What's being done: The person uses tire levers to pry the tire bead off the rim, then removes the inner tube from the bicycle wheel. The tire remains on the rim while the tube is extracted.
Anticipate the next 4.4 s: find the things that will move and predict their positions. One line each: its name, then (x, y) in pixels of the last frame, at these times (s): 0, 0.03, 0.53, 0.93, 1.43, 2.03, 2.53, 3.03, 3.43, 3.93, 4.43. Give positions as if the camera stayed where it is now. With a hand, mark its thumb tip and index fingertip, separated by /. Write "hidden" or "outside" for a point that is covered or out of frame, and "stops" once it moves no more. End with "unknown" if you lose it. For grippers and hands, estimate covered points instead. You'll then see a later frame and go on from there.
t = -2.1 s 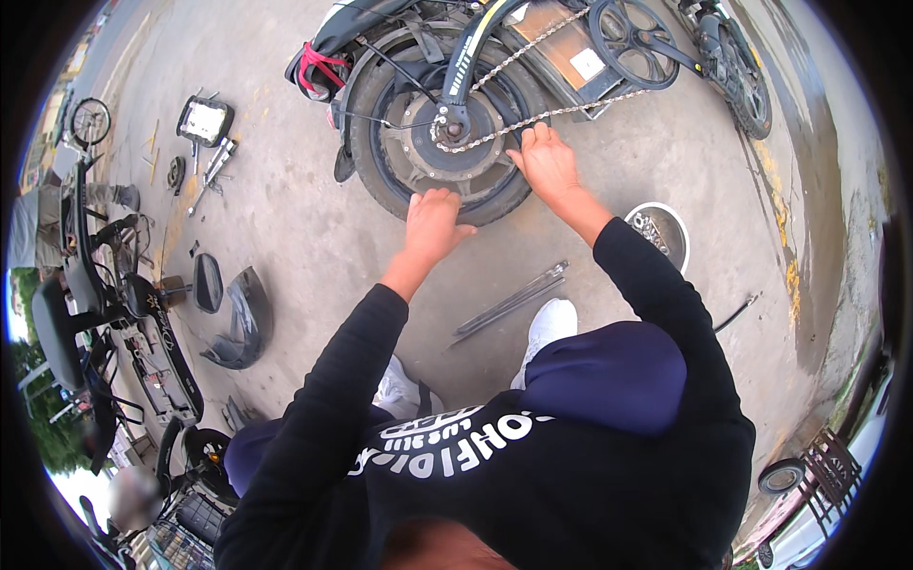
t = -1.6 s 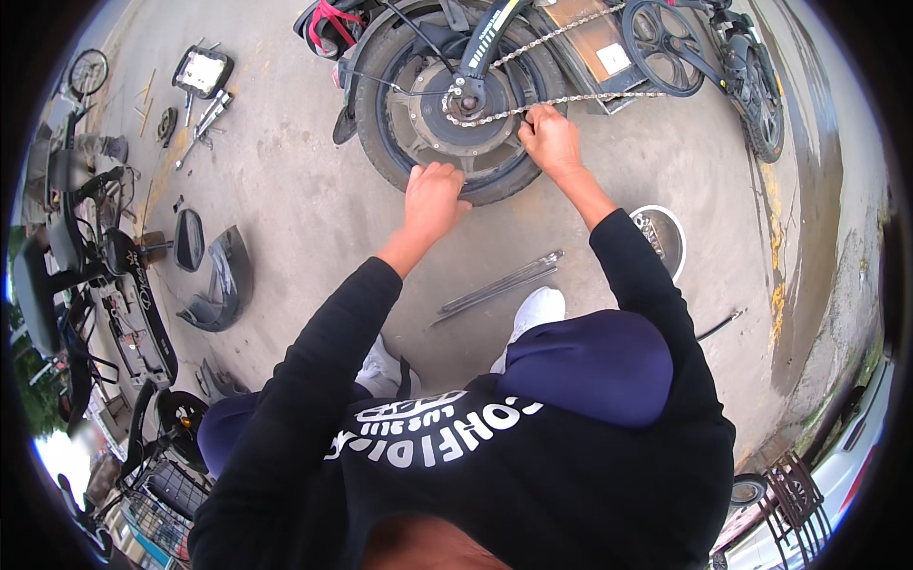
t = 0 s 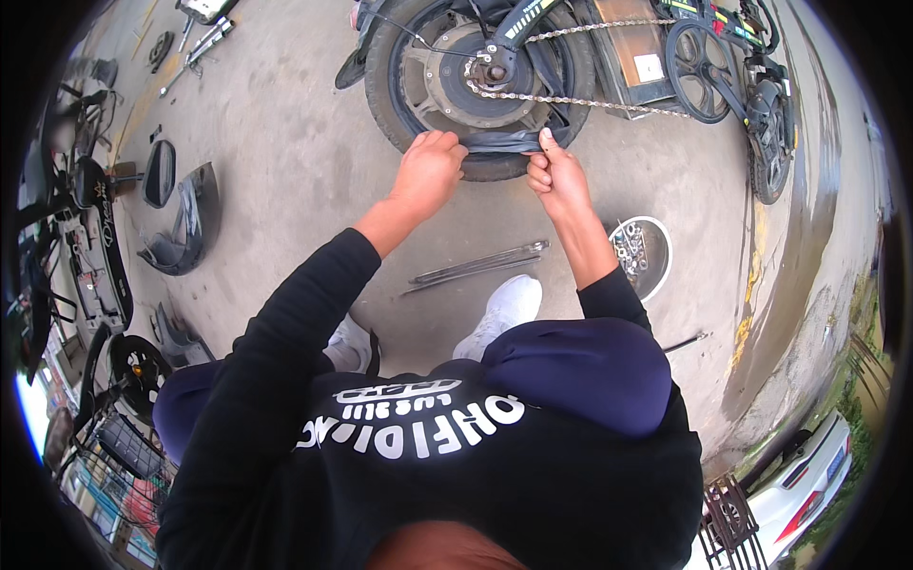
black rubber inner tube: (502, 141) (503, 140) (499, 139) (496, 140) (494, 143) (497, 146) (509, 150) (511, 150) (501, 138) (504, 154) (482, 151)
left hand: (459, 174)/(464, 155) (459, 174)/(464, 155) (457, 173)/(465, 150) (448, 178)/(464, 150) (451, 181)/(465, 153) (466, 166)/(470, 139) (486, 153)/(489, 136) (493, 153)/(496, 143) (487, 120)/(485, 116) (498, 162)/(491, 173) (471, 147)/(477, 161)
right hand: (547, 129)/(533, 150) (546, 130)/(531, 150) (542, 132)/(524, 153) (541, 132)/(522, 152) (535, 143)/(536, 163) (523, 154)/(525, 165) (511, 161)/(517, 171) (507, 163)/(518, 171) (511, 153)/(516, 158) (518, 170)/(518, 177) (492, 142)/(492, 135)

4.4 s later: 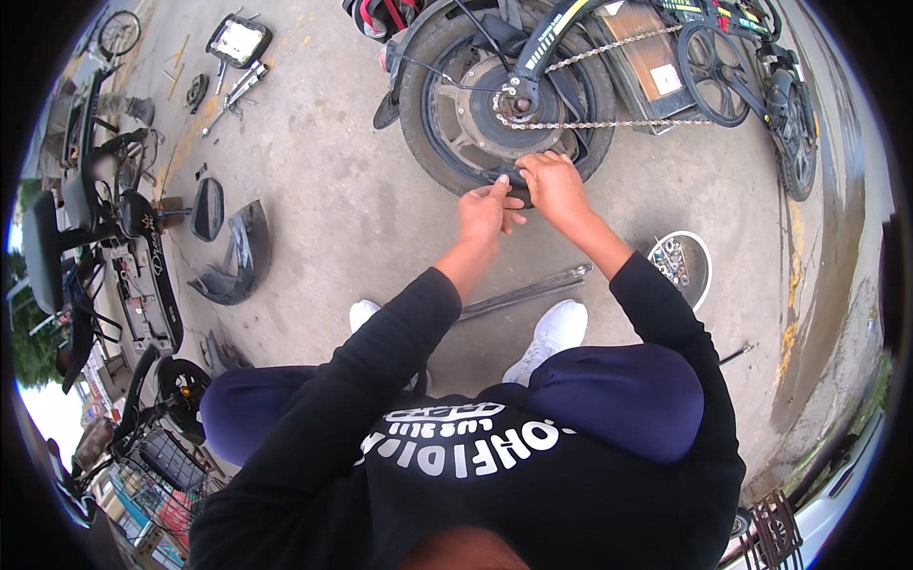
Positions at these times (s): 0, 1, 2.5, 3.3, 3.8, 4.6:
black rubber inner tube: (515, 181) (500, 173) (468, 159) (489, 170) (487, 182) (497, 138)
left hand: (504, 178)/(511, 191) (489, 202)/(500, 213) (427, 124)/(396, 110) (487, 161)/(480, 164) (462, 167)/(458, 165) (470, 130)/(464, 135)
right hand: (523, 171)/(523, 164) (505, 177)/(518, 164) (485, 158)/(493, 161) (502, 169)/(496, 168) (518, 159)/(520, 157) (526, 160)/(532, 139)

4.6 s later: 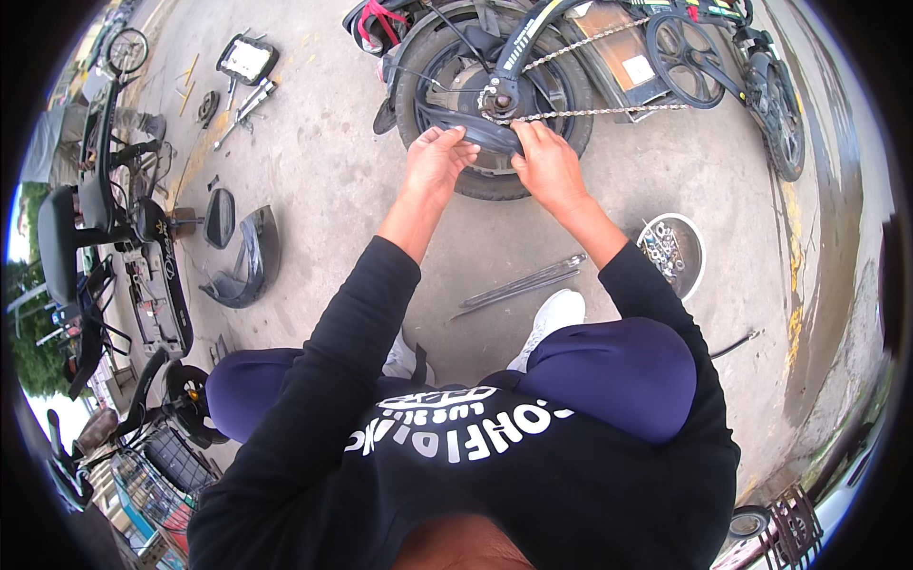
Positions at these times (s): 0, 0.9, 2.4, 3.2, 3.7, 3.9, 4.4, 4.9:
black rubber inner tube: (485, 134) (503, 148) (484, 160) (524, 189) (511, 165) (513, 213) (538, 195) (420, 165)
left hand: (461, 128)/(455, 133) (455, 148)/(428, 111) (533, 197)/(525, 150) (501, 192)/(507, 182) (520, 180)/(505, 175) (516, 171)/(516, 154) (499, 228)/(526, 223) (391, 149)/(399, 124)
right hand: (513, 153)/(517, 133) (560, 158)/(568, 136) (543, 180)/(542, 188) (551, 175)/(561, 185) (505, 216)/(513, 218) (529, 198)/(530, 215) (589, 130)/(585, 127) (516, 204)/(517, 207)

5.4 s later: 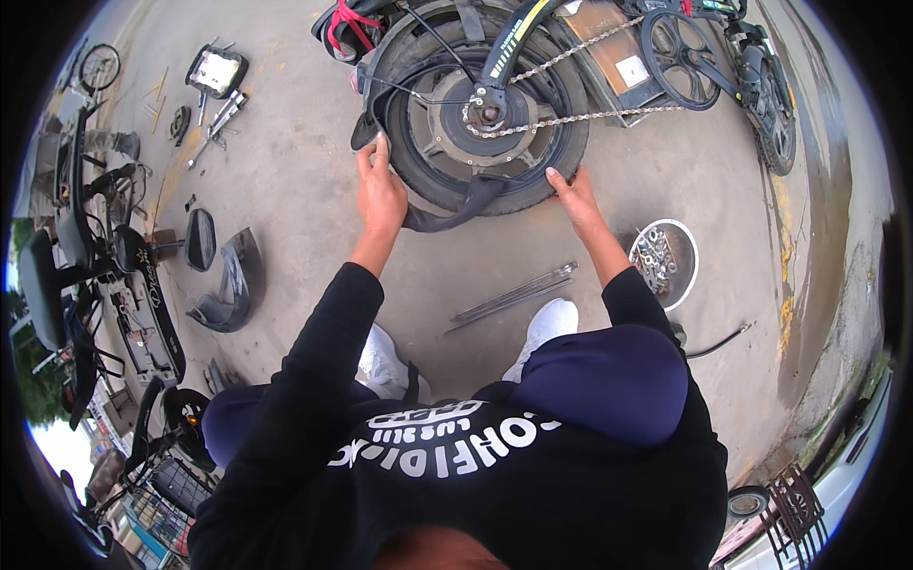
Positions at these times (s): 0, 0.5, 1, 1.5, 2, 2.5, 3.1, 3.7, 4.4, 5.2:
black rubber inner tube: (419, 219) (402, 188) (381, 140) (488, 194) (479, 192) (462, 191) (478, 203) (422, 127) (443, 127) (411, 126)
left hand: (386, 176)/(383, 136) (396, 140)/(360, 110) (357, 142)/(339, 140) (438, 168)/(392, 167) (445, 191)/(417, 187) (433, 195)/(421, 190) (450, 190)/(427, 191) (437, 157)/(383, 120) (426, 157)/(391, 145) (416, 157)/(393, 149)
right hand: (547, 169)/(559, 165) (514, 201)/(521, 205) (526, 216)/(538, 211) (521, 216)/(517, 212) (535, 198)/(529, 191) (488, 185)/(489, 182) (520, 206)/(520, 192) (438, 128)/(448, 120) (464, 118)/(464, 128) (432, 167)/(433, 147)

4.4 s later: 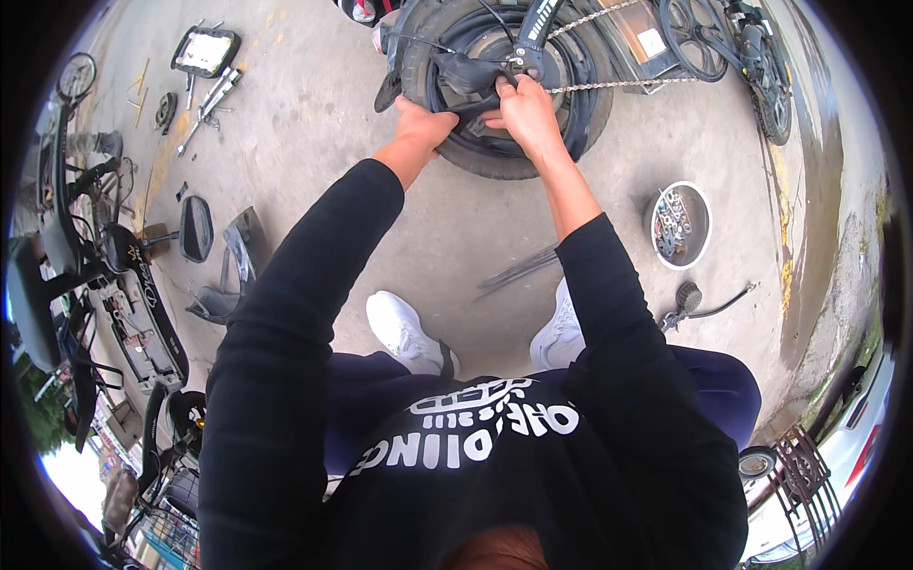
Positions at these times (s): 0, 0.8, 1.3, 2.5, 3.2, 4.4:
black rubber inner tube: (474, 88) (436, 88) (437, 84) (432, 80) (429, 72) (503, 197)
left hand: (455, 119)/(414, 108) (445, 119)/(416, 113) (441, 113)/(406, 104) (443, 118)/(403, 116) (443, 118)/(423, 117) (392, 128)/(422, 144)
right hand: (500, 79)/(497, 89) (462, 129)/(460, 109) (446, 128)/(448, 124) (421, 145)/(435, 134) (427, 137)/(431, 129) (609, 191)/(604, 186)

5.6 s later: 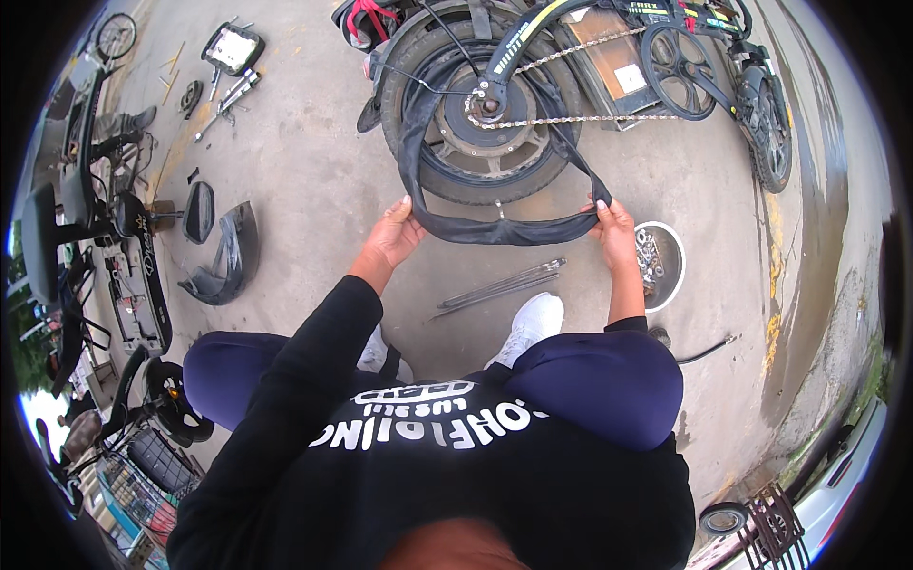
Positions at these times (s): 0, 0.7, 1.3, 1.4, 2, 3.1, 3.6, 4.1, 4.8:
black rubber inner tube: (499, 232) (443, 264) (493, 223) (513, 23) (588, 79) stops
bicycle wheel with hub motor and black tire: (482, 108) (482, 108) (482, 108) (482, 108) (480, 109) (462, 114) stops
left hand: (409, 194)/(419, 195) (392, 179)/(393, 191) (370, 138)/(402, 150) (339, 65)/(392, 60) (428, 157)/(424, 160) (404, 163)/(402, 167) (399, 163)/(398, 165) (395, 164)/(400, 166) (400, 173)/(409, 173)
right hand: (600, 201)/(590, 196) (499, 227)/(507, 226) (610, 182)/(585, 193) (661, 117)/(623, 109) (536, 158)/(534, 152) (515, 158)/(522, 161) (524, 158)/(521, 161) (534, 136)/(527, 136) (546, 143)/(534, 143)

